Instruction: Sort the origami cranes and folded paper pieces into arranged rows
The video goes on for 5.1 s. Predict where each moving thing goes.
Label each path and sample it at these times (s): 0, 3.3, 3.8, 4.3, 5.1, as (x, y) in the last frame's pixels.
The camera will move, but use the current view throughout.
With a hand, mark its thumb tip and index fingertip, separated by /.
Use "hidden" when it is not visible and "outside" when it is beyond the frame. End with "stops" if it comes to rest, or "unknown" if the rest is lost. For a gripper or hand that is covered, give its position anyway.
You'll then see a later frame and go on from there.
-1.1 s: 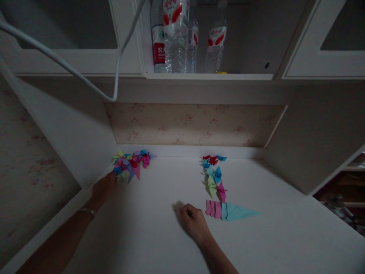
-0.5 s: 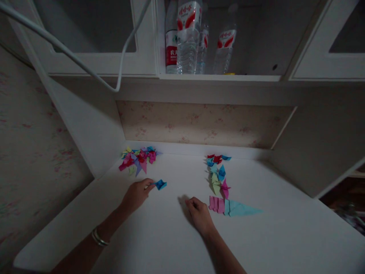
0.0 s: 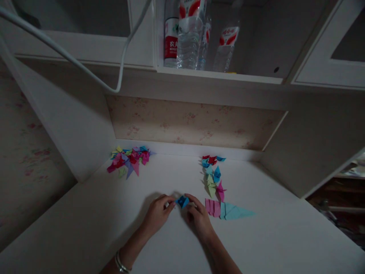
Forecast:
small blue origami crane: (183, 202) hidden hidden (205, 164) (205, 164)
left hand: (175, 203)/(176, 204) (215, 160)/(212, 159) (213, 161)/(210, 159) (192, 161)/(192, 164) (152, 189)/(145, 197)

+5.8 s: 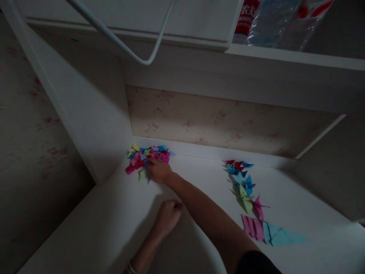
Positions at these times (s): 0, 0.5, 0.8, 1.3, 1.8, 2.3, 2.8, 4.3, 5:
lavender origami crane: (147, 164) (143, 156) (149, 166) (218, 188) (277, 184) (263, 189) (258, 188) (265, 191) (258, 188)
right hand: (150, 173)/(147, 170) (145, 169)/(144, 166) (151, 167)/(151, 166) (220, 189)/(217, 187) (281, 186)/(276, 183) (265, 190)/(262, 190) (263, 190)/(258, 189) (272, 196)/(267, 192) (261, 187)/(259, 188)

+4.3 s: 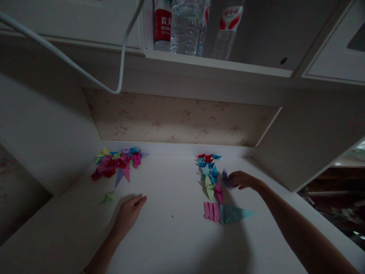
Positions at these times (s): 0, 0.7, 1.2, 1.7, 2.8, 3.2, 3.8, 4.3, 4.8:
small light green origami piece: (109, 197) (109, 197) (109, 197) (109, 197) (109, 197) (111, 195) (129, 186) (173, 185) (212, 166)
left hand: (147, 197)/(140, 208) (146, 197)/(138, 208) (146, 197)/(139, 208) (146, 198)/(139, 209) (123, 205)/(120, 213) (102, 208)/(105, 194) (127, 190)/(126, 186) (175, 183)/(171, 183) (210, 164)/(210, 164)
right hand: (231, 182)/(229, 180) (225, 175)/(224, 177) (227, 176)/(226, 175) (236, 174)/(234, 172) (184, 215)/(186, 216) (182, 217)/(183, 219) (181, 220)/(179, 221) (182, 226)/(178, 226) (183, 228)/(180, 230)

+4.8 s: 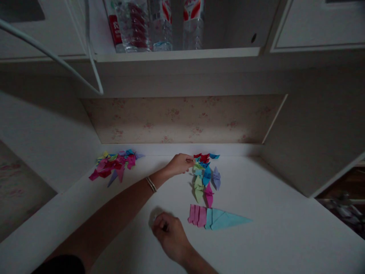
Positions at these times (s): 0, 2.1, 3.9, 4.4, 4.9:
small light green origami piece: (197, 165) (214, 160) (211, 162) stops
left hand: (194, 164)/(196, 163) (211, 155)/(210, 155) (140, 211)/(132, 219) (143, 214)/(133, 224) (142, 214)/(130, 224)
right hand: (158, 230)/(154, 232) (152, 228)/(151, 228) (143, 197)/(142, 197) unknown

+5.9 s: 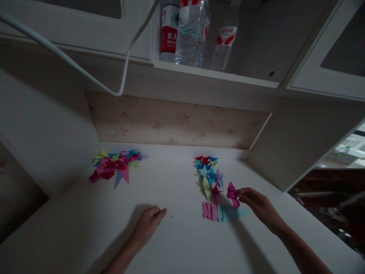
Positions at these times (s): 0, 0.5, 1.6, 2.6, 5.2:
magenta origami crane: (233, 194) (229, 195) (225, 194) stops
right hand: (240, 195)/(238, 196) (234, 193)/(233, 195) (231, 193)/(229, 189) (203, 240)/(200, 239) (205, 236)/(203, 243)

